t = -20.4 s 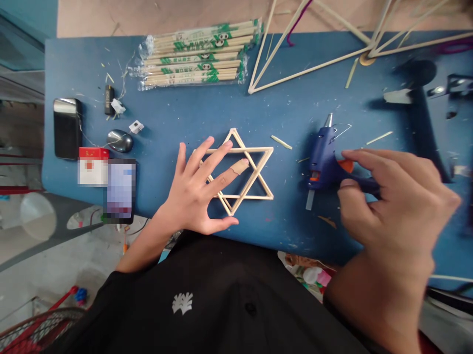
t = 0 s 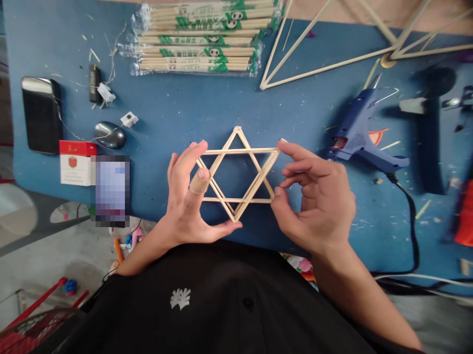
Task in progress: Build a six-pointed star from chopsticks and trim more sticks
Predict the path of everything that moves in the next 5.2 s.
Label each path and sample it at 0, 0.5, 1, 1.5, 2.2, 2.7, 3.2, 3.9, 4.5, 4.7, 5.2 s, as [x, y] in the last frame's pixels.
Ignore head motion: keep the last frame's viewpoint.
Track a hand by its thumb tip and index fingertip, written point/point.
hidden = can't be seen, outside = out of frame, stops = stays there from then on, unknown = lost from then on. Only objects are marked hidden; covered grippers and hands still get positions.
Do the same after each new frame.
six-pointed chopstick star: [237, 176] [237, 176] [237, 176] [237, 176] [237, 176] [237, 176] [237, 176] [237, 176] [237, 176] [235, 178] [214, 185]
small chopstick triangle: [237, 173] [237, 173] [238, 173] [237, 174] [238, 173] [237, 173] [237, 172] [236, 172] [234, 178] [234, 179] [214, 184]
left hand: [242, 220]/[204, 173] [242, 219]/[210, 164] [243, 219]/[213, 165] [239, 220]/[219, 164] [240, 220]/[216, 164] [239, 219]/[216, 161] [228, 215]/[216, 150] [236, 219]/[214, 147] [230, 221]/[193, 160] [204, 201]/[182, 174] [177, 212]/[172, 211]

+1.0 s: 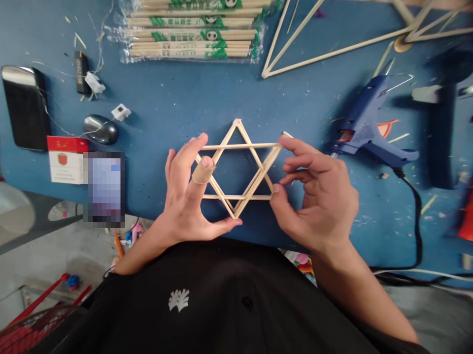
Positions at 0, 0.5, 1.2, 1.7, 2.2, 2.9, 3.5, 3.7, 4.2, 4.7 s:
six-pointed chopstick star: [236, 171] [236, 171] [236, 171] [236, 171] [236, 171] [236, 171] [236, 171] [234, 174] [212, 183] [232, 171]
small chopstick triangle: [237, 169] [237, 170] [237, 169] [237, 169] [237, 168] [235, 168] [234, 175] [234, 175] [212, 181] [233, 180]
left hand: [242, 217]/[210, 161] [238, 218]/[217, 160] [239, 218]/[214, 160] [239, 217]/[214, 156] [227, 212]/[214, 145] [235, 216]/[211, 142] [230, 219]/[189, 156] [203, 198]/[178, 171] [174, 211]/[168, 211] [202, 208]/[200, 204]
right hand: [271, 192]/[282, 165] [265, 190]/[279, 155] [255, 190]/[278, 153] [254, 190]/[278, 151] [256, 189]/[268, 147] [260, 186]/[263, 141] [270, 197]/[285, 166] [268, 206]/[273, 188] [264, 215]/[257, 202] [274, 193]/[277, 160]

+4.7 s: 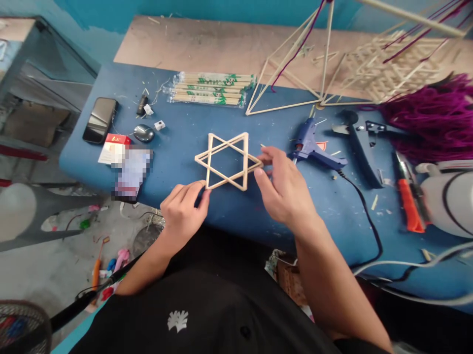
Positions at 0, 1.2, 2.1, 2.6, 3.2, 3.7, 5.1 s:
six-pointed chopstick star: [228, 161] [218, 168] [218, 171] [235, 169] [237, 168] [237, 166] [239, 162]
small chopstick triangle: [228, 160] [217, 163] [218, 168] [235, 165] [237, 164] [238, 163] [239, 157]
left hand: [204, 188]/[204, 183] [196, 190]/[207, 169] [209, 214]/[194, 182] [223, 206]/[217, 165] [220, 188]/[220, 161] [224, 186]/[225, 160] [239, 187]/[232, 154]
right hand: [254, 172]/[256, 154] [243, 184]/[232, 161] [248, 187]/[245, 167] [258, 193]/[259, 180] [248, 193]/[254, 173] [246, 191]/[253, 169] [244, 185]/[250, 158]

